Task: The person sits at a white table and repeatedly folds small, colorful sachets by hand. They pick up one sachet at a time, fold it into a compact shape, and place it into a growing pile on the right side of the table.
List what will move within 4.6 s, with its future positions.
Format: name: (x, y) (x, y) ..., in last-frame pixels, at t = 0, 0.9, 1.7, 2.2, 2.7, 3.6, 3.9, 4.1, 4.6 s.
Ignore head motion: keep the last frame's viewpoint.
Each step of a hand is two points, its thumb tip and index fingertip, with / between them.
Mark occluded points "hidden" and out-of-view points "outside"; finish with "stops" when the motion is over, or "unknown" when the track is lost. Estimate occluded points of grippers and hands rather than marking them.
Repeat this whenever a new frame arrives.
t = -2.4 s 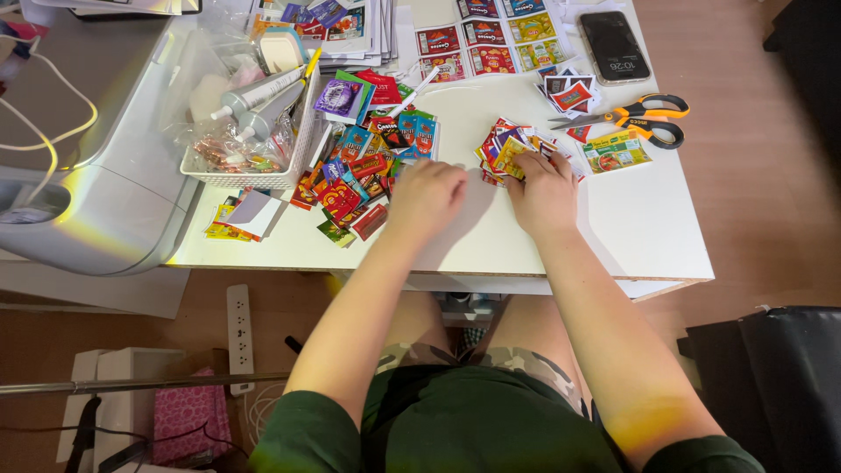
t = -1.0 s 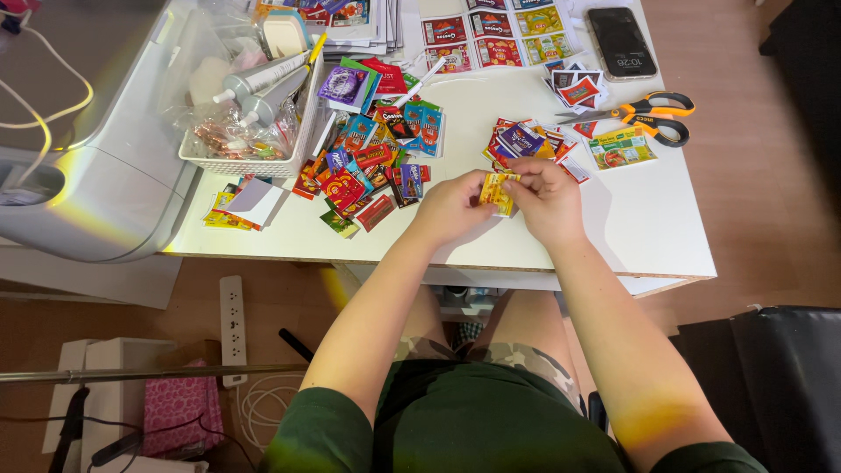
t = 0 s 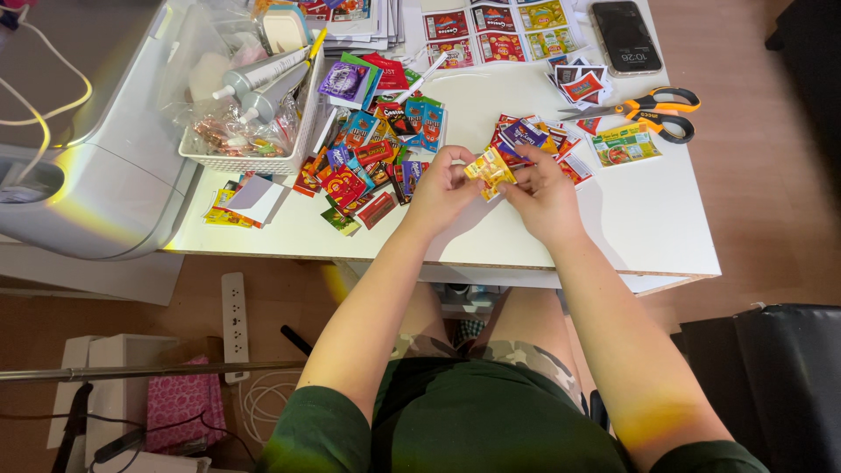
yellow printed paper sachet: (490, 172) (495, 180) (501, 185) (499, 182) (498, 185) stops
left hand: (482, 185)/(474, 160) (486, 176)/(485, 179) (503, 191)/(499, 162) (494, 185)/(491, 167) (491, 182)/(492, 175) (491, 182)/(494, 172) (493, 189)/(494, 178) stops
right hand: (502, 191)/(515, 153) (490, 191)/(503, 159) (493, 200)/(495, 172) (495, 194)/(499, 175) stops

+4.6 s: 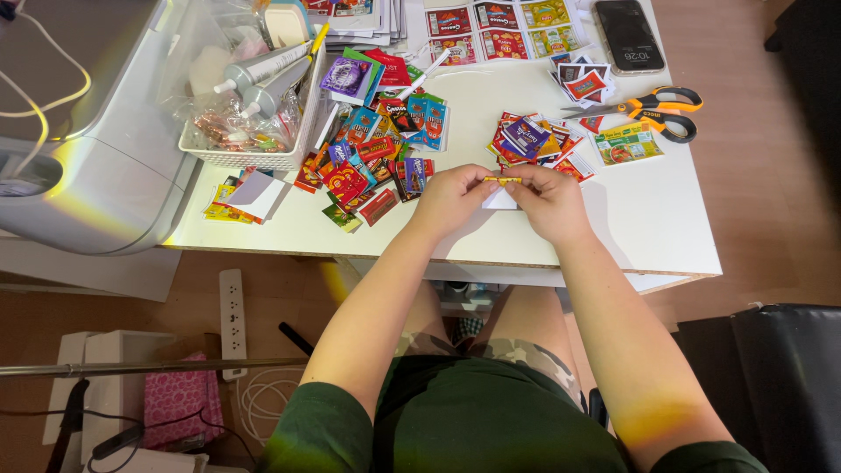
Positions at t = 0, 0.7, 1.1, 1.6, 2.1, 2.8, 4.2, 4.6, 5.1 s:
yellow printed paper sachet: (501, 189) (500, 190) (500, 190) (499, 193) (500, 192) (497, 201) stops
right hand: (510, 189)/(506, 174) (513, 188)/(506, 177) (513, 189)/(507, 177) (510, 189)/(507, 182) (517, 184)/(510, 181) (507, 190)/(503, 189) (504, 195)/(503, 191) (514, 188)/(509, 188) (515, 189)/(514, 190)

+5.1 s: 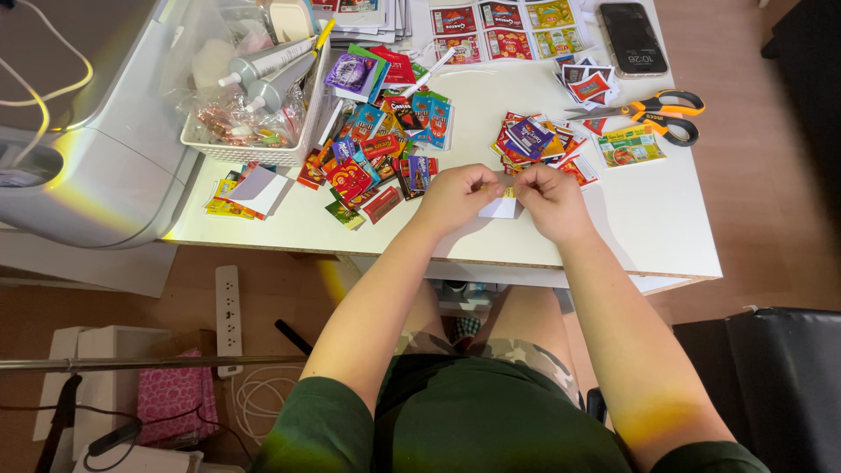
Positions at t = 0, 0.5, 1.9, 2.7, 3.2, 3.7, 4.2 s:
yellow printed paper sachet: (502, 201) (497, 197) (509, 174) (505, 179) (505, 184) stops
left hand: (497, 189)/(496, 190) (494, 171)/(486, 189) (501, 187)/(497, 199) (497, 176)/(498, 186) (499, 184)/(498, 191) stops
right hand: (519, 189)/(517, 189) (514, 191)/(511, 187) (518, 178)/(531, 160) (507, 191)/(514, 160) (506, 198)/(513, 163) stops

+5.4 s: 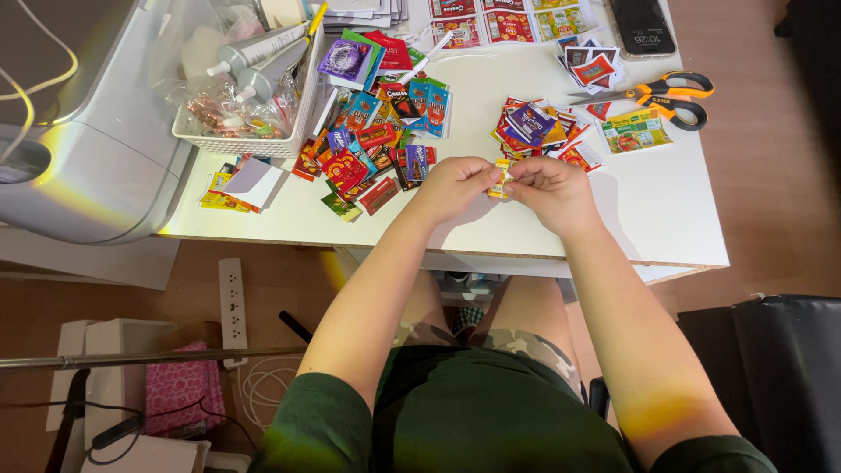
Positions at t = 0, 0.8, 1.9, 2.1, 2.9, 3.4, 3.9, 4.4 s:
right hand: (501, 193)/(507, 174) (509, 184)/(508, 158) (501, 188)/(505, 157) (500, 189)/(505, 158) (510, 186)/(509, 158) (510, 184)/(509, 159) (506, 186)/(506, 159) (512, 179)/(512, 154)

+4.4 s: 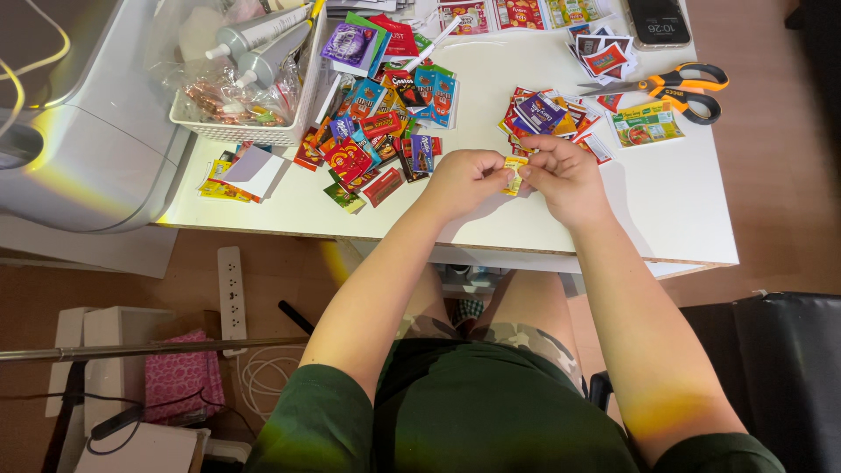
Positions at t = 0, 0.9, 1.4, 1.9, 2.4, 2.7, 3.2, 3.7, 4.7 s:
left hand: (506, 176)/(501, 183) (508, 172)/(506, 185) (505, 174)/(503, 180) (506, 168)/(504, 173) (499, 158)/(499, 166) (500, 163)/(506, 165) (504, 170)/(504, 178) (508, 175)/(505, 174) (507, 164)/(509, 155)
right hand: (519, 170)/(521, 144) (523, 172)/(523, 175) (524, 173)/(521, 179) (518, 179)/(510, 181) (518, 187)/(515, 189) (526, 176)/(523, 172) (522, 164)/(520, 153) (518, 165)/(518, 154) (523, 161)/(524, 146)

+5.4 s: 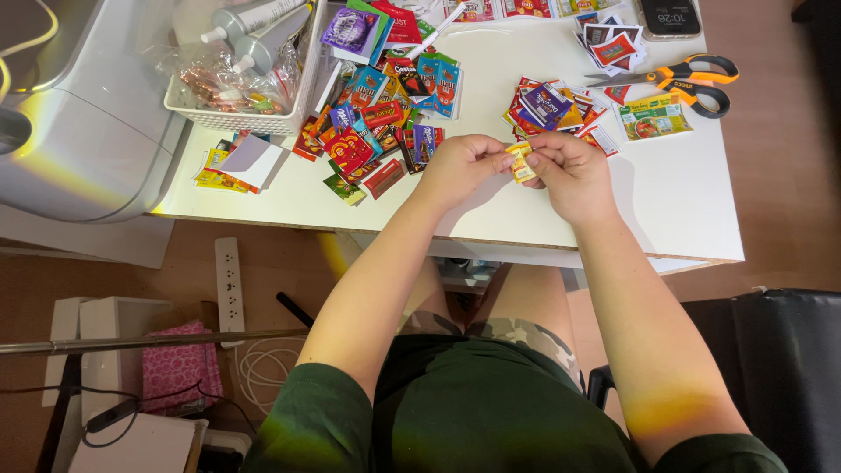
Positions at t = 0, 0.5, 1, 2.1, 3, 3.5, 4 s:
right hand: (526, 156)/(528, 140) (526, 156)/(524, 141) (525, 157)/(524, 139) (527, 157)/(523, 140) (517, 165)/(520, 139) (510, 174)/(516, 140) (508, 178)/(517, 131)

